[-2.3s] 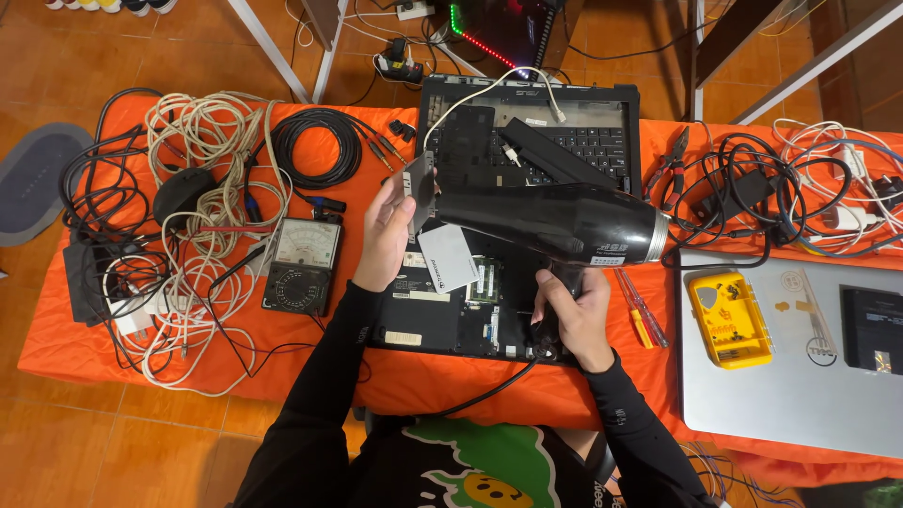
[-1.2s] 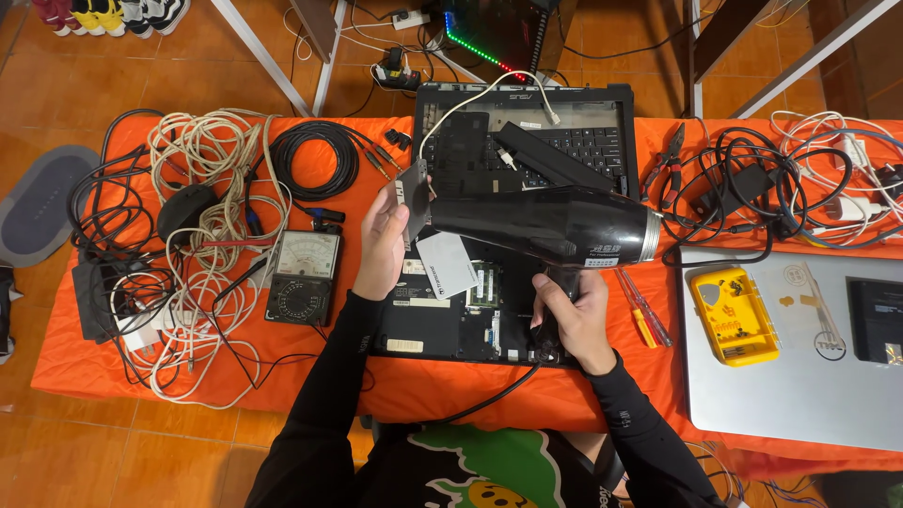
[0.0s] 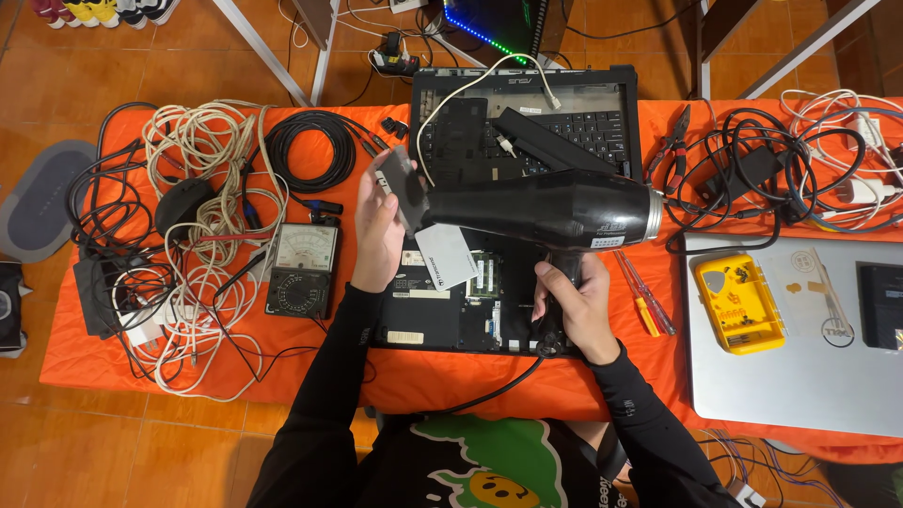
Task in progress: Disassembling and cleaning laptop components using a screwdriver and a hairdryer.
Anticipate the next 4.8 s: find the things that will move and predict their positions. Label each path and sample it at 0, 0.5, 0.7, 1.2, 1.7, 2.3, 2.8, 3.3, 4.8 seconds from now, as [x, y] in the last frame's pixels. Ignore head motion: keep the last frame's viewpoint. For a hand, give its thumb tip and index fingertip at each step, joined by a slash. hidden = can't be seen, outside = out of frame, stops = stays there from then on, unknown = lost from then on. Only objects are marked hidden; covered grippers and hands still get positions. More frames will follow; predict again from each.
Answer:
dark metal drive caddy: [402, 188] [393, 184] [393, 185] [396, 188] [395, 189] [404, 203] stops
left hand: [394, 198]/[389, 153] [387, 196]/[360, 158] [386, 197]/[357, 158] [391, 198]/[370, 153] [389, 197]/[368, 153] [382, 201]/[383, 155] [376, 200]/[398, 165] stops

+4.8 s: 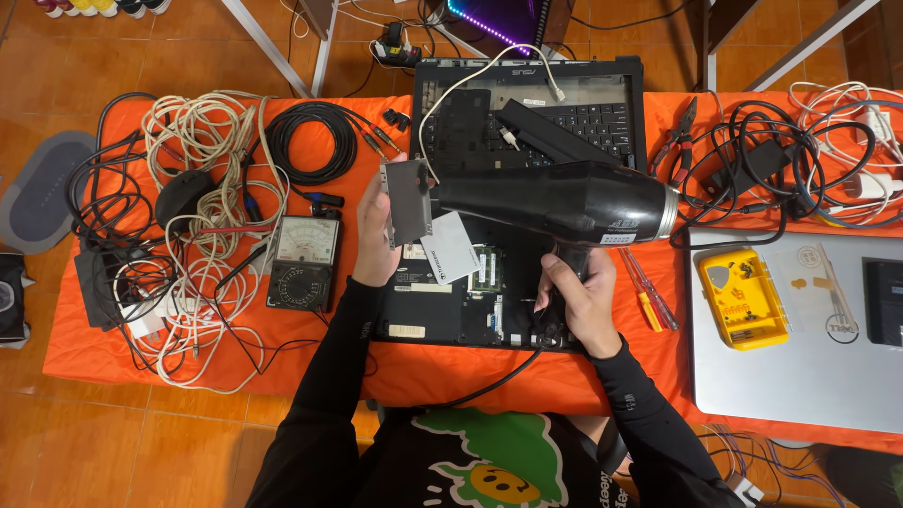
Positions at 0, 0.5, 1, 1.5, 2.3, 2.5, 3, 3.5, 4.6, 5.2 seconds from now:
dark metal drive caddy: [408, 200] [410, 189] [388, 171] [399, 189] [400, 186] [399, 183] [407, 187] [409, 191] [413, 193] [416, 192]
left hand: [378, 196]/[405, 157] [390, 194]/[393, 150] [375, 182]/[351, 161] [369, 186]/[376, 163] [374, 181]/[379, 155] [381, 184]/[376, 153] [391, 192]/[389, 147] [394, 197]/[397, 149] [398, 202]/[399, 151] [418, 204]/[394, 147]

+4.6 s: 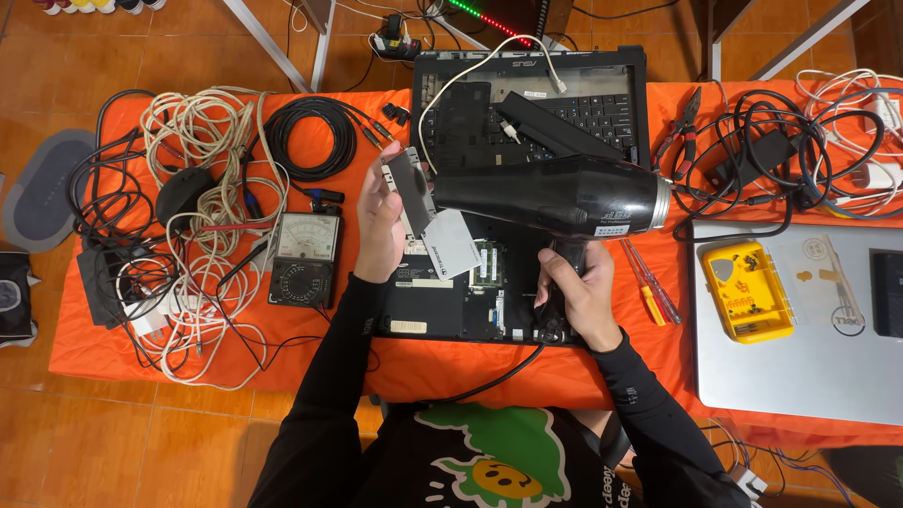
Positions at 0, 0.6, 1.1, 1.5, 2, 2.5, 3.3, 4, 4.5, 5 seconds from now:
black hairdryer: [559, 195] [560, 197] [560, 196] [559, 197] [560, 197] [562, 206] [541, 214] stops
dark metal drive caddy: [411, 189] [414, 188] [416, 187] [417, 192] [426, 206] [417, 200] stops
left hand: [396, 198]/[396, 147] [416, 201]/[392, 143] [420, 202]/[395, 146] [421, 205]/[407, 148] [413, 208]/[417, 158] [397, 201]/[408, 160] [394, 207]/[410, 165] [397, 203]/[410, 164] [388, 203]/[407, 164] [390, 203]/[405, 159]
right hand: [546, 254]/[545, 247] [546, 255]/[546, 246] [547, 255]/[545, 246] [547, 256]/[546, 244] [546, 257]/[544, 244] [549, 258]/[547, 264] [535, 267]/[534, 264] [539, 267]/[539, 272] [537, 270]/[535, 262] [534, 269]/[533, 270]

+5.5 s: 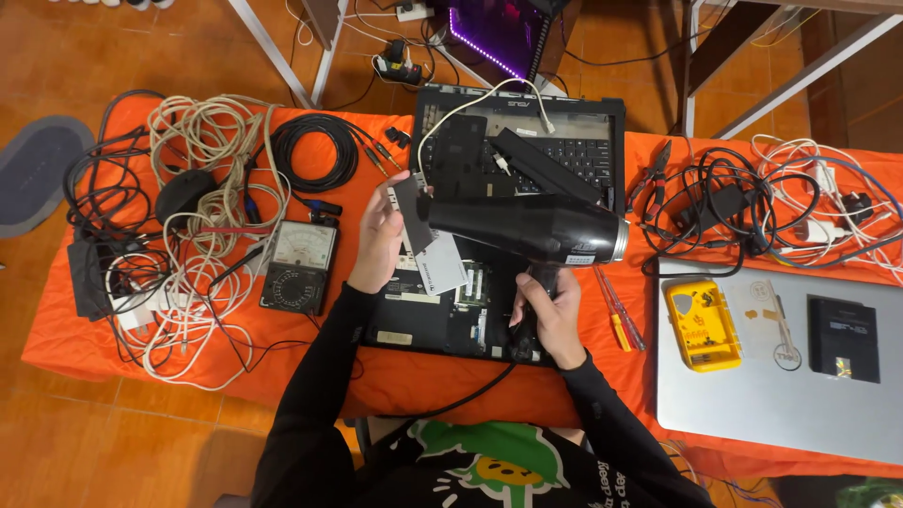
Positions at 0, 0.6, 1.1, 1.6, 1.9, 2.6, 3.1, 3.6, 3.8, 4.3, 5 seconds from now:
black hairdryer: [533, 229] [532, 220] [536, 217] [537, 223] [545, 214] [613, 180] [607, 177] [588, 179] [587, 181] [545, 200] [534, 206]
dark metal drive caddy: [411, 214] [406, 205] [399, 194] [394, 179] [414, 191] [477, 148] [470, 157] stops
silver SSD: [440, 264] [440, 264] [440, 264] [440, 264] [440, 264] [440, 264] [441, 247] [433, 237] [427, 222] [389, 180] [382, 183]
left hand: [400, 213]/[406, 174] [394, 202]/[401, 164] [391, 203]/[372, 150] [377, 186]/[402, 165] [384, 183]/[416, 175] [463, 130]/[468, 123] [453, 219]/[405, 175] [451, 229]/[413, 178] [443, 209]/[409, 167] [364, 153]/[389, 127] [373, 165]/[370, 137]
right hand: [524, 277]/[526, 278] [524, 269]/[526, 268] [523, 269]/[527, 265] [524, 272]/[522, 271] [532, 265]/[533, 259] [581, 232]/[580, 238] [577, 227]/[576, 237] [555, 231]/[561, 236] [555, 232]/[561, 239] [527, 248]/[533, 251] [521, 254]/[524, 252]

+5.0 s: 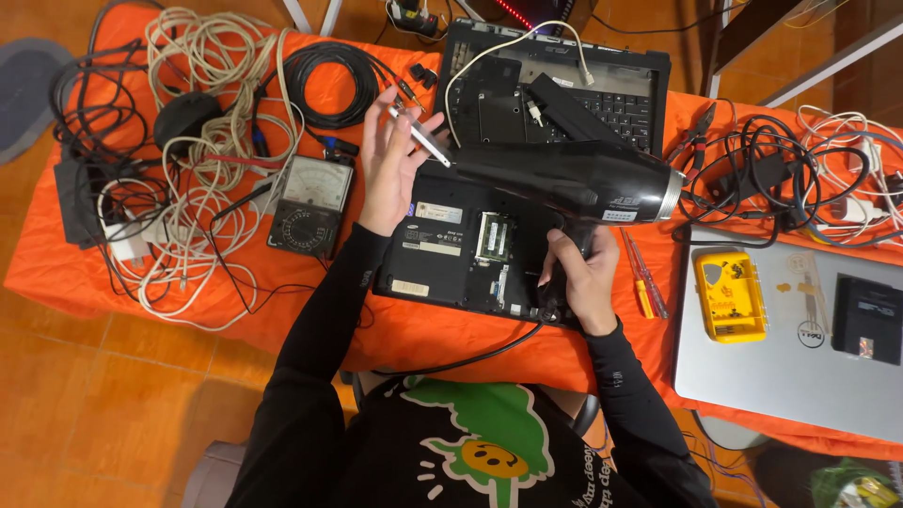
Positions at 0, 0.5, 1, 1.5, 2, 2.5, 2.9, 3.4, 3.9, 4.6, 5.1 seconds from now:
left hand: [399, 122]/[395, 90] [369, 116]/[389, 90] [383, 117]/[399, 89] [382, 120]/[423, 94] [411, 131]/[420, 97] [414, 132]/[419, 97] [417, 134]/[417, 95] [412, 131]/[419, 95] [411, 137]/[414, 99] [411, 139]/[427, 114] [412, 139]/[425, 106]

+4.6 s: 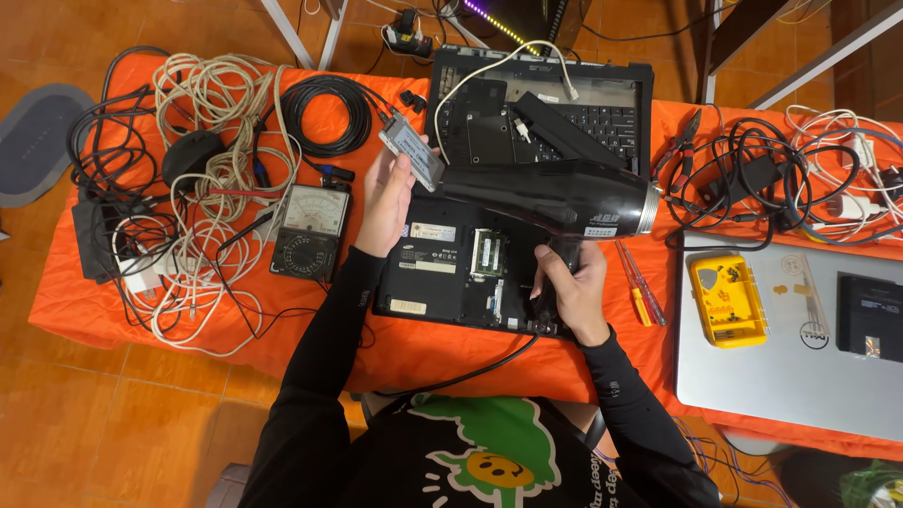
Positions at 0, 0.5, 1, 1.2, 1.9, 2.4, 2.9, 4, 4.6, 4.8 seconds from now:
left hand: [401, 157]/[416, 132] [402, 157]/[414, 124] [399, 147]/[405, 123] [386, 144]/[395, 114] [378, 144]/[385, 109] [416, 161]/[391, 118] [422, 164]/[400, 120] [416, 160]/[408, 124] stops

